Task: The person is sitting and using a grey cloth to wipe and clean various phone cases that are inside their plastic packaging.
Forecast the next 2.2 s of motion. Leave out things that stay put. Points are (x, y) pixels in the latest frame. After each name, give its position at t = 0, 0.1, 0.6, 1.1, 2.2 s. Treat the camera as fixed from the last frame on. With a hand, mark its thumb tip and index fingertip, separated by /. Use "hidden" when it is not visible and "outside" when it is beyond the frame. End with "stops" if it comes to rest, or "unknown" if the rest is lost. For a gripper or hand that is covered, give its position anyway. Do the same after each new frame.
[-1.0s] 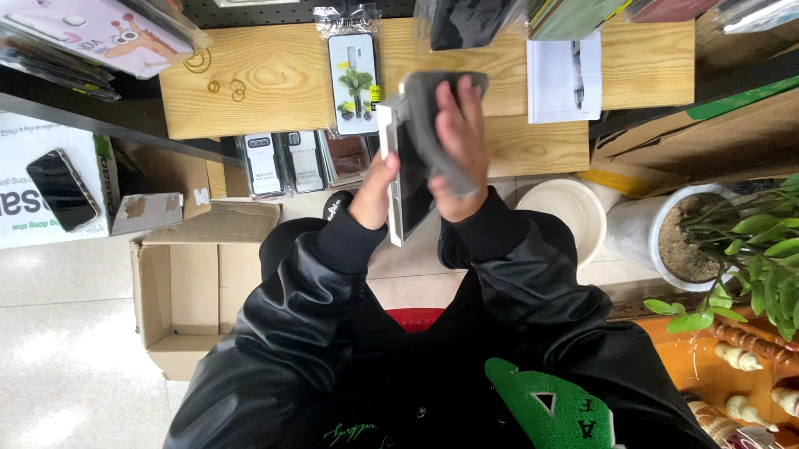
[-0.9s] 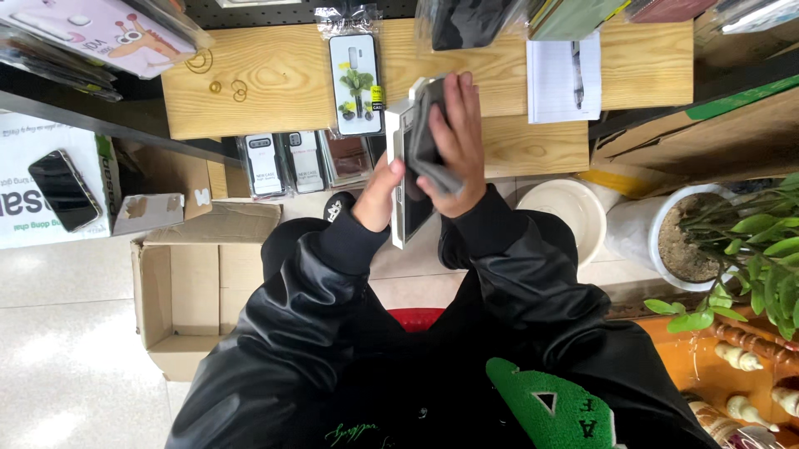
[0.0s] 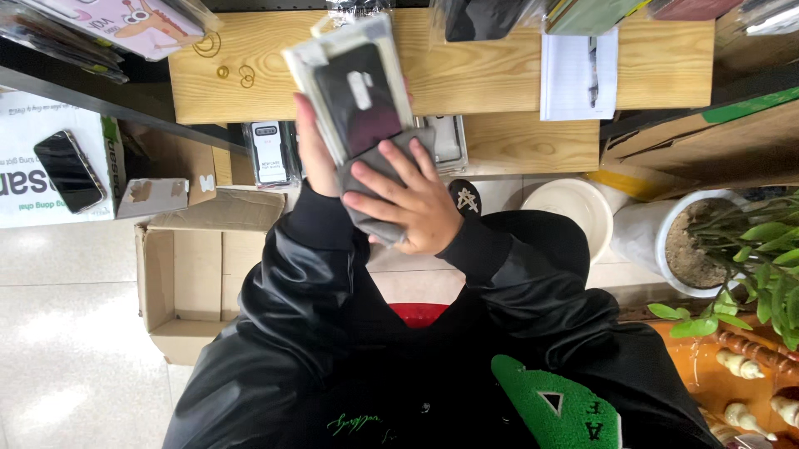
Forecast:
black phone case in clear box: (360, 118) (342, 113) (420, 158) (417, 177) (392, 110)
grey cloth: (385, 185) (379, 189) (444, 143) (446, 136) (449, 179)
left hand: (301, 84)/(375, 53) (279, 91)/(343, 50) (420, 140)/(438, 107) (391, 142)/(439, 111) (420, 173)/(355, 60)
right hand: (366, 243)/(341, 200) (366, 250)/(340, 209) (446, 164)/(441, 104) (426, 201)/(424, 135) (473, 213)/(413, 125)

